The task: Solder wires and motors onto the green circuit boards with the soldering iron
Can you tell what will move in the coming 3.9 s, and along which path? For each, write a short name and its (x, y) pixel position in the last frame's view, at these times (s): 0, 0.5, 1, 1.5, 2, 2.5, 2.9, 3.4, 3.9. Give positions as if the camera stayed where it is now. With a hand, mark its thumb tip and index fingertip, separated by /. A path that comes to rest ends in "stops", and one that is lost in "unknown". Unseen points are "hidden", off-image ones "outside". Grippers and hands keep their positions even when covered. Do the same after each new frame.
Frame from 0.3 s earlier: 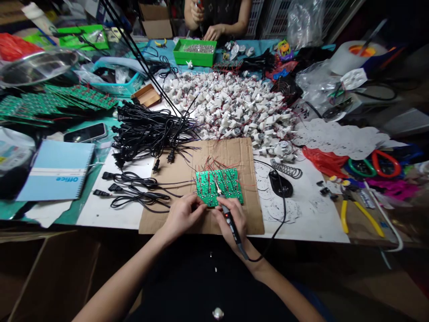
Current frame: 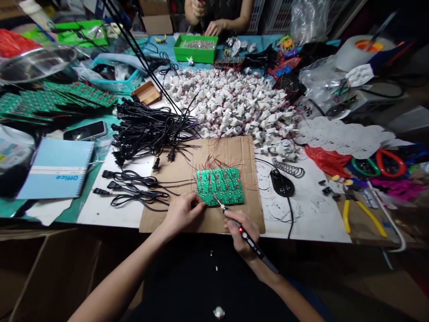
soldering iron: (246, 236) (249, 239) (244, 243) (247, 237) (243, 241) (250, 234) (251, 234) (259, 227) (257, 226)
left hand: (202, 202)/(198, 207) (201, 203)/(199, 207) (201, 203)/(199, 207) (201, 203)/(199, 207) (201, 203)/(199, 207) (200, 204)/(200, 207) (201, 204)/(200, 207) (200, 191)/(196, 192) (173, 123)/(177, 121)
right hand: (230, 220)/(225, 213) (233, 224)/(226, 221) (231, 228)/(223, 225) (233, 224)/(226, 219) (229, 225)/(223, 222) (235, 220)/(229, 216) (236, 219)/(230, 215) (246, 212)/(239, 209) (246, 211)/(238, 208)

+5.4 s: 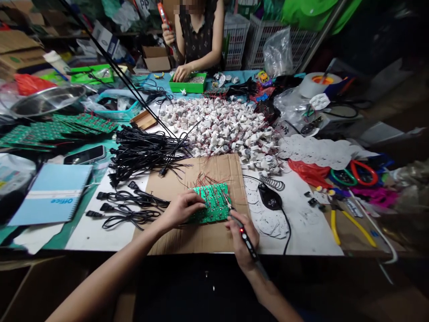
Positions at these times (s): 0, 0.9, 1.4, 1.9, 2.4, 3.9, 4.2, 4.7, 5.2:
soldering iron: (245, 237) (216, 225) (232, 243) (231, 243) (231, 243) (236, 243) (243, 245) stops
black power cord: (150, 198) (148, 197) (149, 198) (149, 197) (149, 197) (147, 197) (151, 207) stops
black power cord: hidden hidden hidden hidden hidden hidden (173, 156) (178, 136) (141, 169)
left hand: (203, 204)/(204, 206) (197, 206)/(194, 212) (194, 207)/(191, 212) (192, 208)/(191, 212) (192, 208)/(191, 212) (192, 202)/(188, 203) (187, 134)/(189, 136) (193, 108)/(193, 113) (157, 158)/(158, 155)
right hand: (231, 219)/(228, 212) (206, 209)/(204, 201) (218, 228)/(212, 225) (217, 229)/(212, 226) (217, 228)/(212, 224) (225, 229)/(220, 223) (230, 230)/(226, 223) stops

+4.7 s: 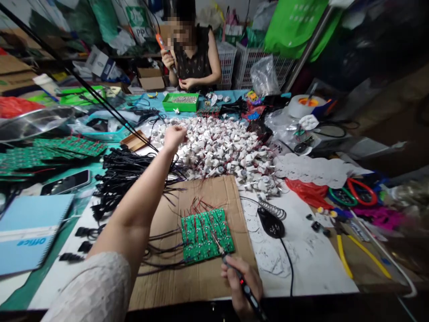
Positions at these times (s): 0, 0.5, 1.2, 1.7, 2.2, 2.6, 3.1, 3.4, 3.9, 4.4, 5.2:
soldering iron: (245, 287) (246, 290) (224, 268) (208, 250) (206, 251) (207, 251) (206, 251) (213, 249) (234, 275) (229, 277) (221, 277)
black power cord: (172, 159) (127, 209) (133, 227) (133, 230) (132, 231) (133, 230) (133, 231) (137, 229) (141, 229) stops
left hand: (187, 130)/(187, 136) (146, 194)/(147, 191) (187, 234)/(185, 235) (188, 236)/(186, 237) (189, 239)/(185, 239) (190, 239)/(185, 238) (189, 236)/(185, 238) (189, 228)/(185, 234) (190, 227)/(185, 234) (186, 229)/(185, 233) (186, 230)/(185, 234)
right hand: (231, 269)/(225, 259) (231, 268)/(226, 260) (208, 247)/(203, 238) (195, 230)/(191, 223) (194, 231)/(190, 223) (195, 231)/(190, 227) (193, 231)/(190, 223) (203, 228)/(199, 222) (218, 254)/(213, 244) (211, 257)/(204, 246) (207, 258)/(200, 246)

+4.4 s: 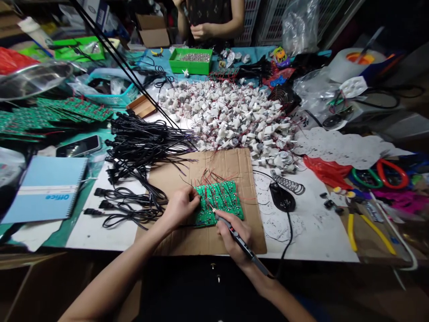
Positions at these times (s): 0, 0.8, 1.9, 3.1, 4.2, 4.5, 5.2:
soldering iron: (238, 239) (231, 238) (233, 233) (241, 230) (263, 235) (269, 240) (267, 261)
black power cord: hidden hidden hidden hidden (140, 145) (146, 161) (157, 192)
left hand: (196, 197)/(195, 200) (196, 197)/(195, 201) (197, 196)/(196, 199) (196, 197)/(196, 198) (143, 89)/(149, 101) unknown
right hand: (222, 221)/(215, 212) (218, 222)/(211, 211) (218, 218)/(212, 208) (225, 212)/(221, 204) (248, 214)/(244, 204) (254, 220)/(252, 209) (248, 241)/(240, 233)

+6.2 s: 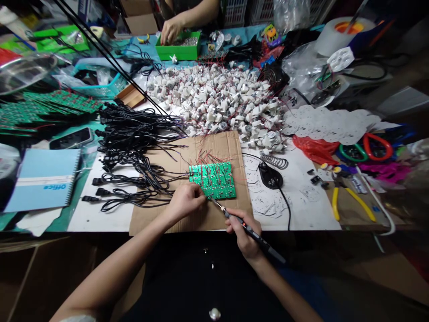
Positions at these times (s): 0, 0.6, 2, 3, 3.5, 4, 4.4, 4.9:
soldering iron: (249, 231) (221, 212) (251, 238) (246, 236) (246, 235) (243, 237) (253, 233) (253, 231)
right hand: (232, 215)/(226, 210) (206, 197)/(205, 184) (236, 223)/(229, 217) (232, 221)/(224, 217) (231, 220)/(224, 215) (229, 221)/(222, 215) (237, 216)/(230, 211) (239, 215)/(232, 211)

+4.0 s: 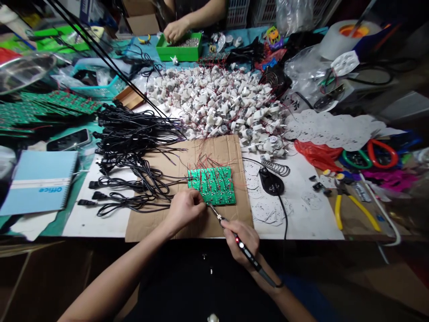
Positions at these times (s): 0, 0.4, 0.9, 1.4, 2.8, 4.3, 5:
soldering iron: (243, 247) (253, 243) (253, 241) (253, 240) (245, 227) (242, 226) (239, 226)
black power cord: (147, 179) (147, 179) (146, 180) (156, 185) hidden hidden hidden
black power cord: hidden hidden hidden (146, 136) (142, 171) stops
left hand: (201, 202)/(200, 207) (201, 203)/(200, 207) (201, 203)/(201, 207) (162, 119)/(166, 122) (198, 191)/(197, 195) stops
right hand: (228, 229)/(221, 223) (236, 224)/(230, 219) (238, 223)/(231, 218) (238, 223)/(231, 218) (229, 210)/(223, 206) (228, 211)/(221, 207) (225, 211)/(219, 206)

